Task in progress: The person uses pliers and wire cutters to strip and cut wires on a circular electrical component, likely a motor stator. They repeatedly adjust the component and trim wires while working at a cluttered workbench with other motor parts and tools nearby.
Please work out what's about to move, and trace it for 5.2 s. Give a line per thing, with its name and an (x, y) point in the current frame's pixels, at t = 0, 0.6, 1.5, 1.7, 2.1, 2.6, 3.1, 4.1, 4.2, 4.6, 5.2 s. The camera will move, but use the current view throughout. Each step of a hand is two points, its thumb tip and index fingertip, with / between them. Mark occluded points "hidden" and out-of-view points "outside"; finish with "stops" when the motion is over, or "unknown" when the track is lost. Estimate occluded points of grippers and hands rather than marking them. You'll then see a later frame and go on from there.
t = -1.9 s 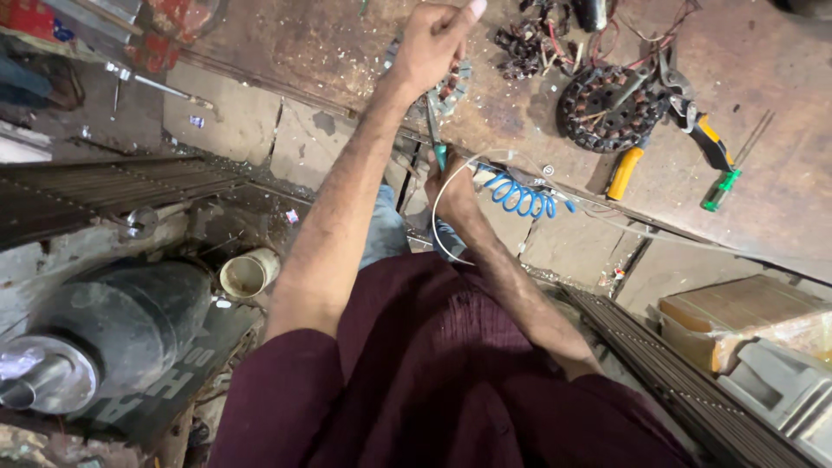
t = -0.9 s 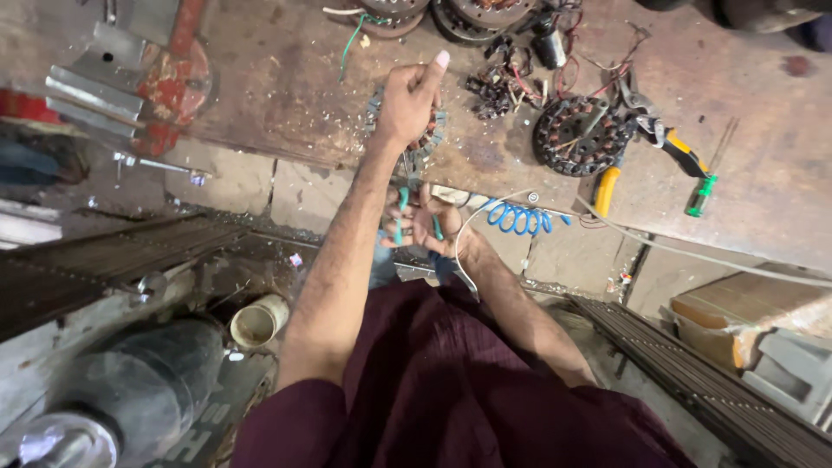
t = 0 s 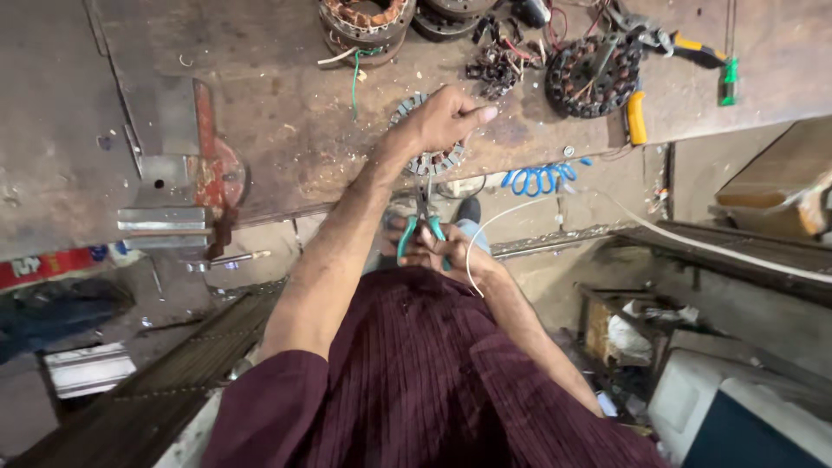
teal-handled cutting pliers: (422, 218) (434, 195) (432, 216) (434, 213) (425, 194) (434, 192) (434, 209) (428, 205) (432, 218) (430, 193) (429, 192)
left hand: (496, 113)/(462, 136) (487, 107)/(459, 137) (474, 69)/(459, 110) (477, 75)/(457, 116) (478, 80)/(459, 117) (481, 85)/(466, 115) (488, 110)/(472, 129) (460, 75)/(457, 107) (460, 72)/(452, 108) (466, 92)/(451, 127) (463, 96)/(441, 130)
right hand: (425, 229)/(401, 221) (448, 194)/(421, 211) (431, 224)/(414, 222) (445, 217)/(417, 217) (440, 190)/(401, 198) (418, 208)/(425, 205) (440, 219)/(417, 220) (421, 218)/(413, 219) (431, 227)/(413, 225) (443, 196)/(404, 200) (417, 204)/(423, 207)

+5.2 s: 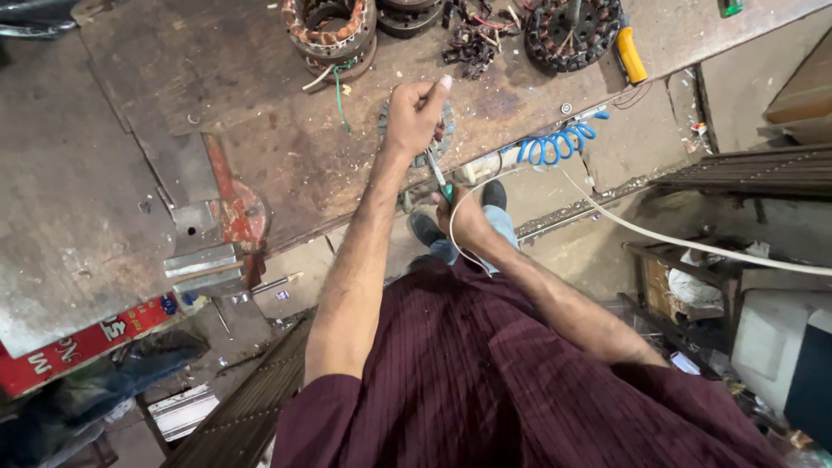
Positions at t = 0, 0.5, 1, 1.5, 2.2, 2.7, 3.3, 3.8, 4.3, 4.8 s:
teal-handled cutting pliers: (442, 182) (441, 180) (445, 202) (442, 182) (455, 206) (432, 185) (442, 213) (454, 177) (449, 182) (459, 184)
left hand: (448, 79)/(436, 117) (460, 80)/(446, 116) (464, 79)/(454, 111) (473, 97)/(454, 123) (474, 86)/(458, 114) (473, 84)/(451, 115) (476, 104)/(444, 120) (473, 100)/(446, 124) (461, 88)/(445, 110) (440, 67)/(439, 99)
right hand: (432, 196)/(439, 198) (439, 178)/(429, 198) (449, 211)/(430, 212) (452, 180)/(429, 198) (453, 211)/(438, 213) (441, 187)/(413, 202) (441, 219)/(424, 219) (461, 175)/(446, 198) (440, 192)/(445, 207) (461, 185)/(437, 206)

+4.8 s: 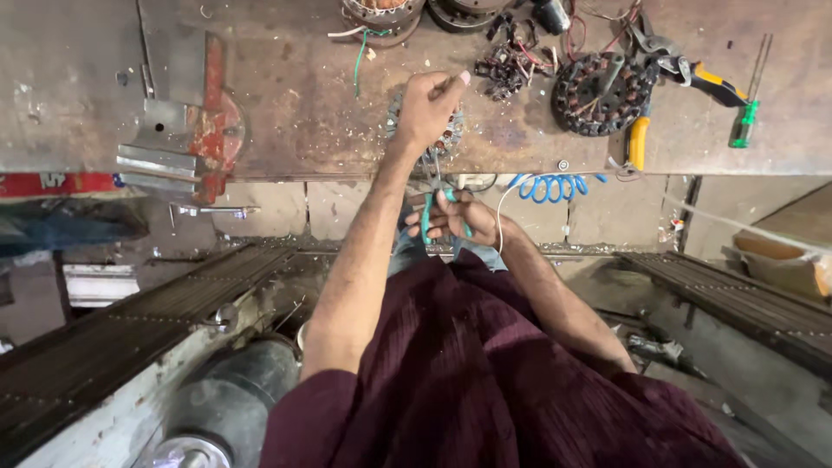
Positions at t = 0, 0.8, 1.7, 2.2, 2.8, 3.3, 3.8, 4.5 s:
small grey-green slotted motor stator: (425, 124) (428, 109) (361, 118) (365, 129) (362, 130) (361, 131) (363, 133) (365, 141)
teal-handled cutting pliers: (438, 191) (520, 210) (572, 289) (438, 189) (423, 174) (415, 168) (414, 163) (420, 177)
left hand: (465, 76)/(453, 105) (476, 91)/(455, 88) (376, 135)/(326, 82) (376, 159)/(331, 98) (382, 160)/(335, 98) (384, 161)/(334, 100) (385, 165)/(335, 105) (392, 166)/(334, 113)
right hand: (438, 193)/(410, 202) (512, 224)/(517, 220) (589, 302)/(584, 289) (443, 205)/(441, 165) (439, 198)/(436, 157) (428, 192)/(428, 157) (430, 201)/(428, 152) (416, 191)/(436, 162)

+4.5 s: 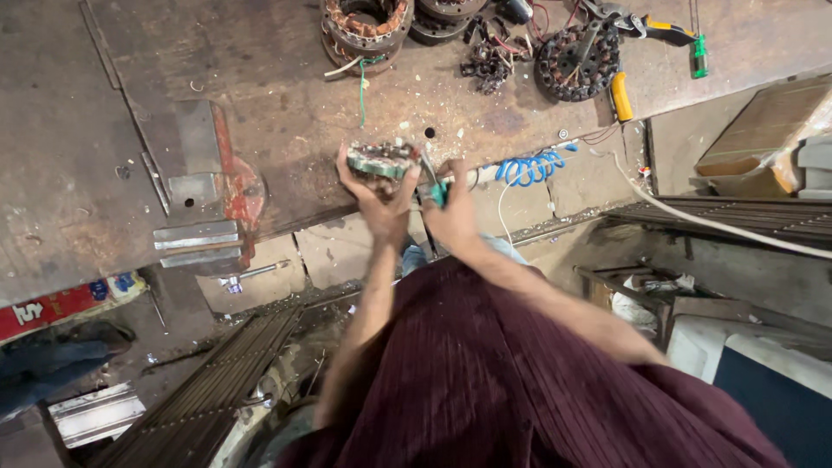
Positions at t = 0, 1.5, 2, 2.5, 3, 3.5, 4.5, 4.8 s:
small grey-green slotted motor stator: (381, 161) (377, 147) (395, 144) (389, 157) (382, 161) (402, 154) (358, 168) (357, 170)
teal-handled cutting pliers: (434, 183) (442, 151) (448, 102) (477, 142) (451, 151) (467, 97) (427, 153) (421, 158)
left hand: (415, 176)/(343, 145) (382, 151)/(334, 133) (408, 142)/(346, 152) (381, 163)/(344, 147) (364, 166)/(340, 145) (368, 156)/(390, 155) (355, 173)/(323, 149) (346, 174)/(321, 149)
right hand: (433, 198)/(446, 165) (476, 166)/(437, 141) (461, 137)/(450, 92) (488, 158)/(476, 130) (468, 161)/(440, 137) (460, 125)/(457, 122) (450, 156)/(414, 141) (452, 164)/(419, 140)

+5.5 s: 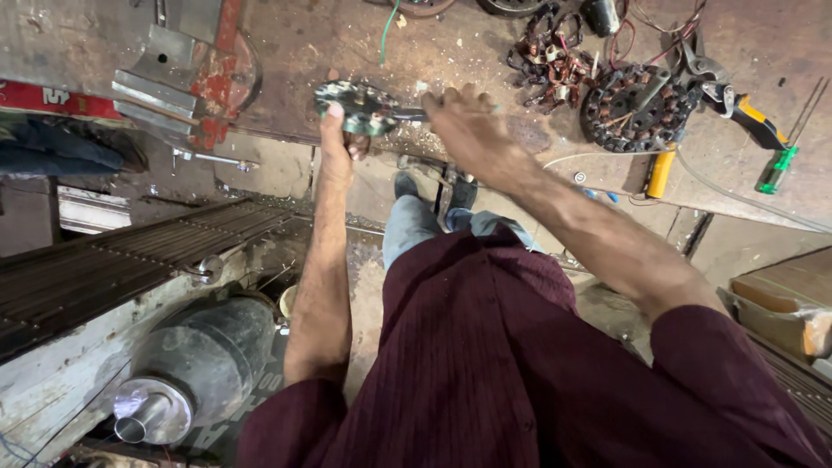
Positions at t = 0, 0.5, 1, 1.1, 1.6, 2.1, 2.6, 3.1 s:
small grey-green slotted motor stator: (358, 107) (385, 125) (384, 124) (383, 123) (386, 127) (370, 127) (373, 132) (381, 112)
teal-handled cutting pliers: (420, 114) (440, 147) (439, 161) (437, 160) (443, 176) (439, 178) (425, 175) (501, 132)
left hand: (335, 105)/(361, 119) (367, 119)/(380, 130) (407, 140)/(353, 84) (407, 144)/(355, 85) (419, 149)/(357, 93) (370, 143)/(343, 81) (396, 161)/(350, 90) (385, 113)/(344, 71)
right hand: (445, 124)/(430, 103) (468, 174)/(457, 133) (449, 186)/(451, 153) (446, 185)/(447, 150) (444, 189)/(456, 162) (437, 192)/(449, 185) (432, 196)/(443, 160) (486, 142)/(499, 134)

